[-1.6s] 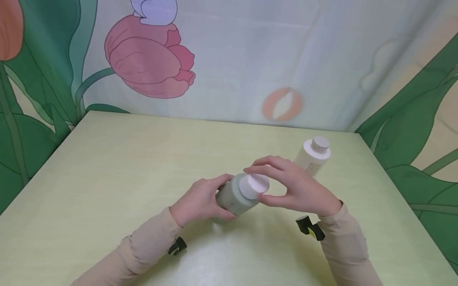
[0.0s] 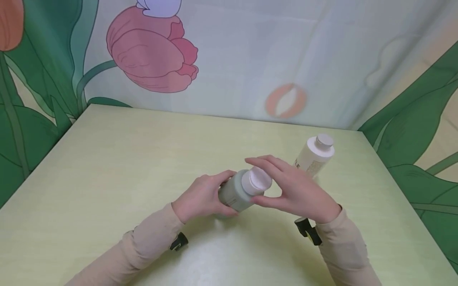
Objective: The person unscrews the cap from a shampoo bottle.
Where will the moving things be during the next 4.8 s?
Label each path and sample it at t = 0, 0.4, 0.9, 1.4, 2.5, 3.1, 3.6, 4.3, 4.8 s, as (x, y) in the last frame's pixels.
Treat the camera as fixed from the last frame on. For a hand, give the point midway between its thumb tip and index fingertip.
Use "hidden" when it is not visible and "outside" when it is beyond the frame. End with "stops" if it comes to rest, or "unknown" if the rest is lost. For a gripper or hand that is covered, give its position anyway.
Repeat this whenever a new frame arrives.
grey-green shampoo bottle: (238, 192) (238, 192) (238, 192) (238, 192) (239, 192) (238, 192) (239, 193) (242, 193) (222, 187)
white screw cap: (257, 180) (258, 180) (257, 180) (257, 180) (257, 182) (257, 180) (259, 181) (269, 183) (266, 167)
left hand: (233, 191) (233, 191) (234, 191) (233, 191) (234, 191) (233, 191) (234, 192) (235, 193) (218, 185)
right hand: (243, 177) (244, 177) (247, 176) (248, 176) (247, 178) (247, 176) (244, 176) (255, 179) (254, 162)

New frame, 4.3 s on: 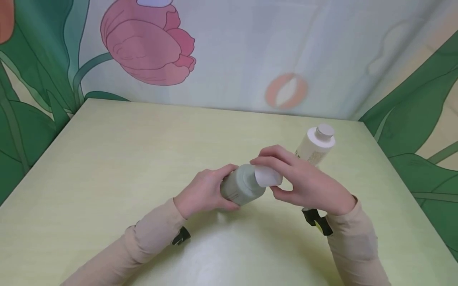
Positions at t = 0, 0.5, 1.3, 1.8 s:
grey-green shampoo bottle: (241, 186) (222, 181) (142, 155) (138, 162)
white screw cap: (268, 176) (265, 159) (196, 174) (197, 175)
left hand: (235, 186) (217, 179) (146, 152) (145, 158)
right hand: (254, 172) (253, 154) (188, 171) (190, 173)

